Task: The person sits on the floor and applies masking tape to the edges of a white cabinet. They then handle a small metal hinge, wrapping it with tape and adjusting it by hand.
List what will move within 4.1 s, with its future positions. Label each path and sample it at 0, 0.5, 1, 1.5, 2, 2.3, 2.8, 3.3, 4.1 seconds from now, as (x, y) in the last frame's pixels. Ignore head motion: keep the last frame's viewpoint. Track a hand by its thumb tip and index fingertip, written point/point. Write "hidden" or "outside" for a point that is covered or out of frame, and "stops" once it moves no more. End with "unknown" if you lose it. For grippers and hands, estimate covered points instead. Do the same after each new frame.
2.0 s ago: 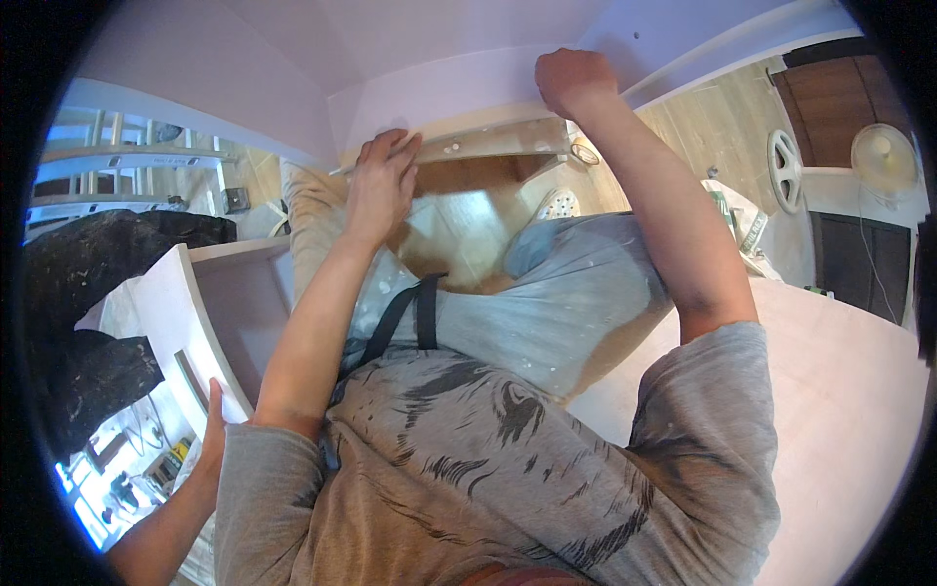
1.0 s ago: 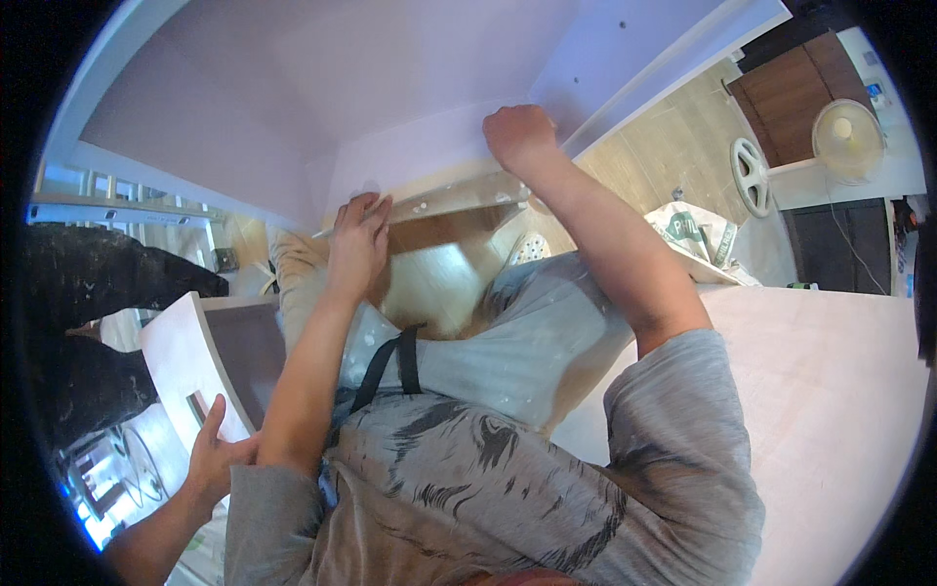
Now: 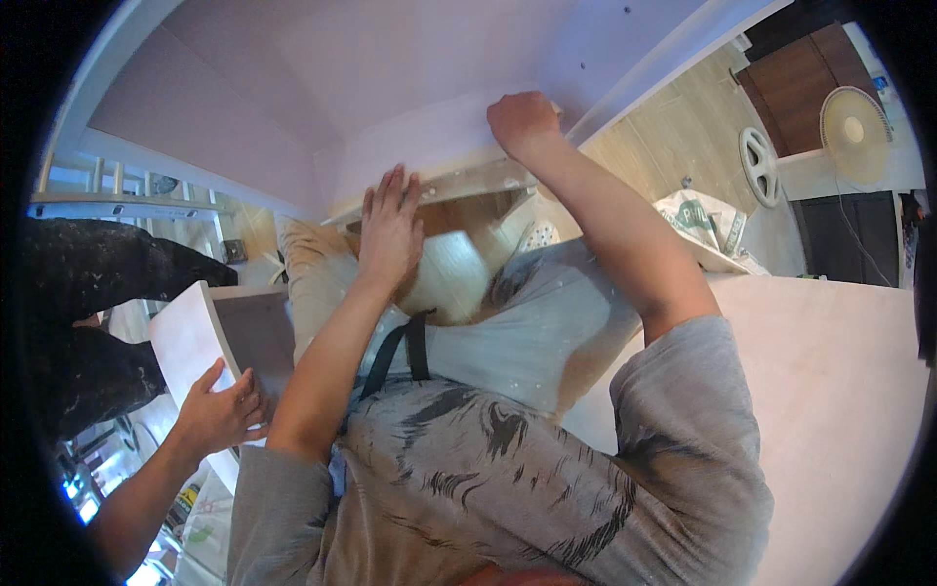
left hand: (414, 220)/(413, 177) (468, 212)/(465, 161) (489, 200)/(487, 151) (382, 232)/(365, 186) (380, 240)/(367, 193) stops
right hand: (507, 130)/(508, 131) (512, 123)/(513, 121) (515, 119)/(516, 117) (519, 115)/(520, 115) (514, 123)/(513, 125) (510, 124)/(512, 127) stops

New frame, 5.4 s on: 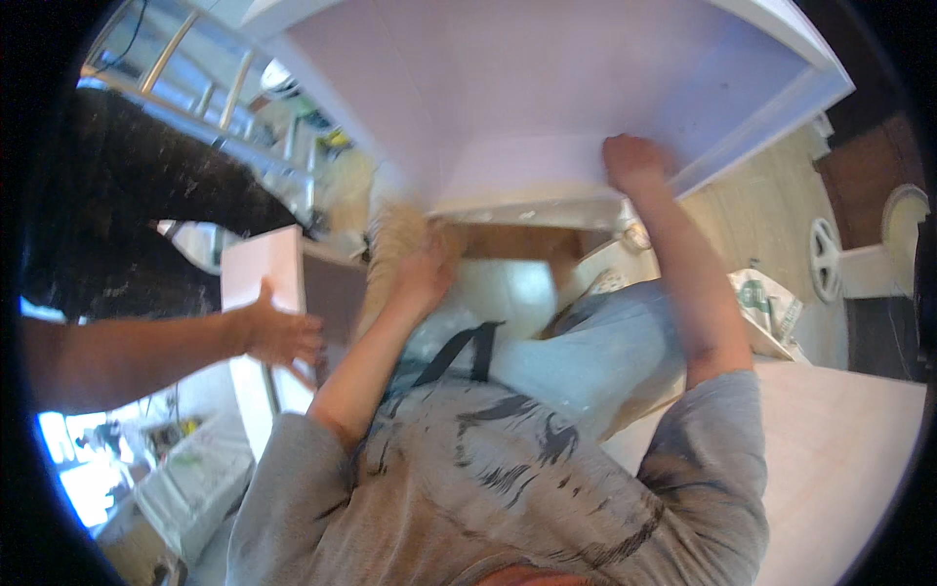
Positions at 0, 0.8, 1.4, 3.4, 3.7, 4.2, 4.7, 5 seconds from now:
left hand: (447, 266)/(431, 216) (438, 272)/(419, 222) (442, 273)/(420, 222) (522, 241)/(517, 192) (505, 239)/(503, 191) (500, 240)/(502, 191) (497, 238)/(503, 191) unknown

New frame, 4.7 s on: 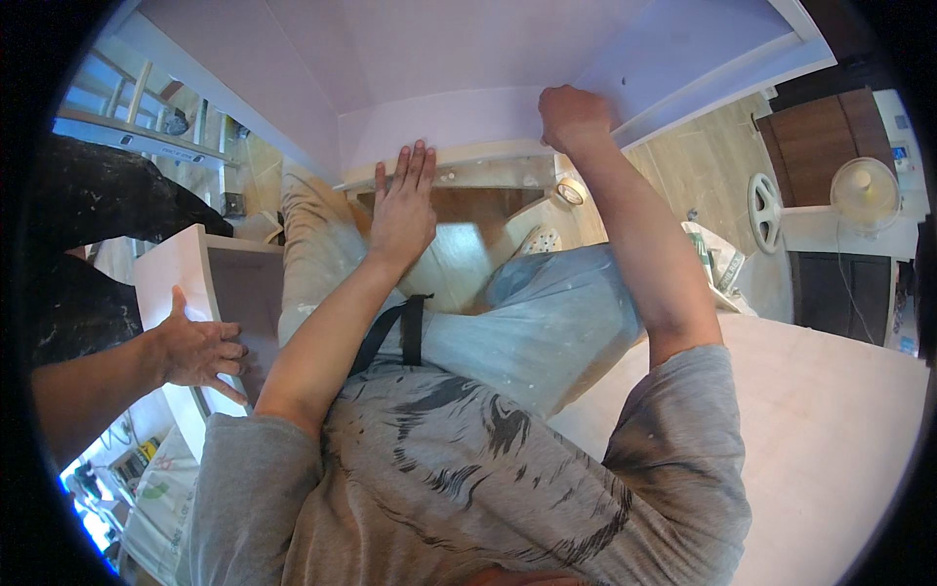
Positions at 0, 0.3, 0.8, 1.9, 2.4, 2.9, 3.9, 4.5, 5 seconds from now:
roll of masking tape: hidden hidden hidden hidden (582, 129) hidden hidden hidden (576, 92)
right hand: (551, 132)/(559, 115) (550, 132)/(556, 114) (550, 123)/(552, 113) (548, 116)/(548, 118) (533, 121)/(532, 123) (541, 128)/(539, 117) (557, 132)/(569, 124) (563, 118)/(583, 103) (562, 98)/(580, 91)

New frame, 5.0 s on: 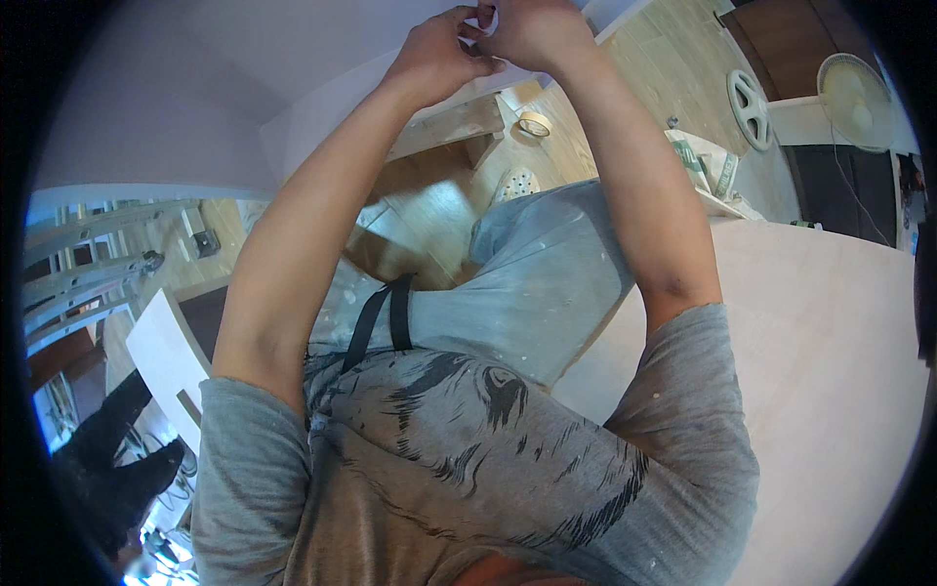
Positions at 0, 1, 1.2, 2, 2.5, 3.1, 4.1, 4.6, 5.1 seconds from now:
roll of masking tape: (490, 21) (510, 48) (511, 55) (496, 52) (491, 52) (513, 38) (511, 49) stops
left hand: (501, 62)/(482, 27) (492, 76)/(494, 66) (491, 65)/(485, 60) (519, 53)/(504, 55) (511, 40)/(499, 55) (531, 29)/(518, 48) (523, 49)/(510, 62) stops
right hand: (474, 31)/(495, 17) (517, 115)/(494, 82) (516, 116)/(496, 81) (510, 114)/(489, 83) (514, 110)/(491, 84) (521, 103)/(500, 71) (525, 107)/(499, 82) stops

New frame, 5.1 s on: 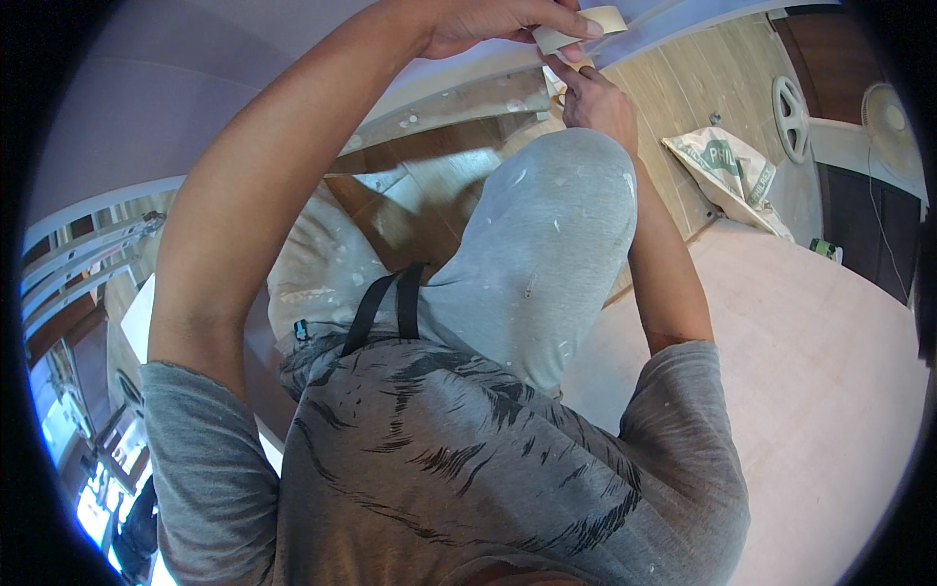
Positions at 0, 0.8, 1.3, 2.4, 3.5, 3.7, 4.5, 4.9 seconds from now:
roll of masking tape: (580, 28) (558, 19) (549, 7) outside (770, 1) (776, 5) outside (773, 2)
left hand: (597, 33)/(580, 44) (564, 24)/(561, 25) (536, 6)/(544, 9) (378, 110)/(376, 81) (412, 89)/(400, 81) (406, 89)/(395, 82) (407, 87)/(398, 78) (417, 93)/(414, 77)
right hand: (574, 92)/(551, 58) (567, 90)/(540, 73) (559, 14)/outside outside outside outside outside outside

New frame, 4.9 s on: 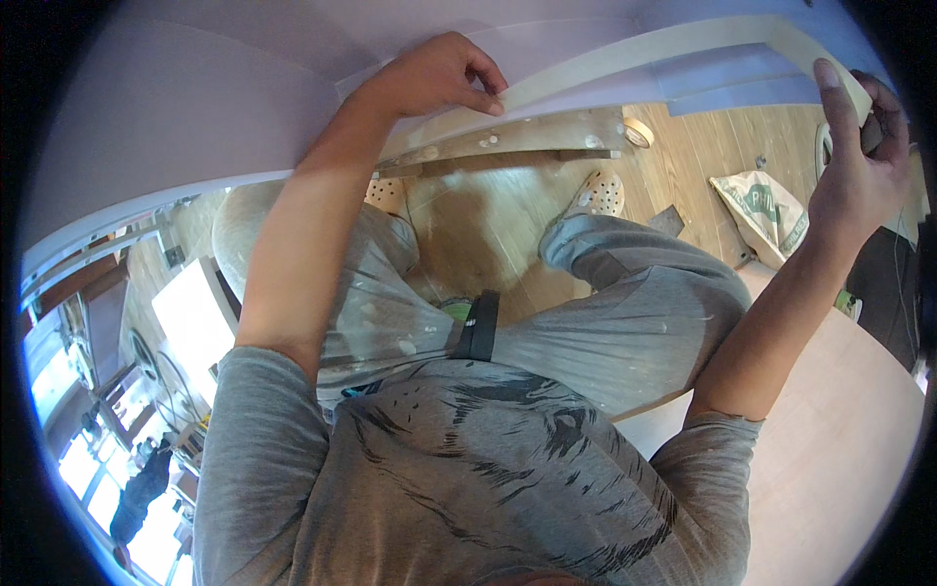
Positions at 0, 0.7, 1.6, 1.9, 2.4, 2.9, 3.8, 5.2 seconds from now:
roll of masking tape: (854, 105) (837, 90) (836, 92) (835, 91) (829, 87) (822, 76) hidden hidden
left hand: (498, 114)/(494, 95) (505, 114)/(503, 99) (503, 116)/(504, 101) (503, 116)/(503, 100) (503, 117)/(505, 100) (518, 112)/(523, 87) (560, 93)/(547, 78) (565, 111)/(557, 90)
right hand: (821, 72)/(847, 79) (789, 58)/(823, 64) (788, 60)/(821, 67) (787, 60)/(820, 66) (785, 57)/(820, 62) (768, 40)/(806, 44) (776, 46)/(815, 52) (751, 56)/(797, 59)

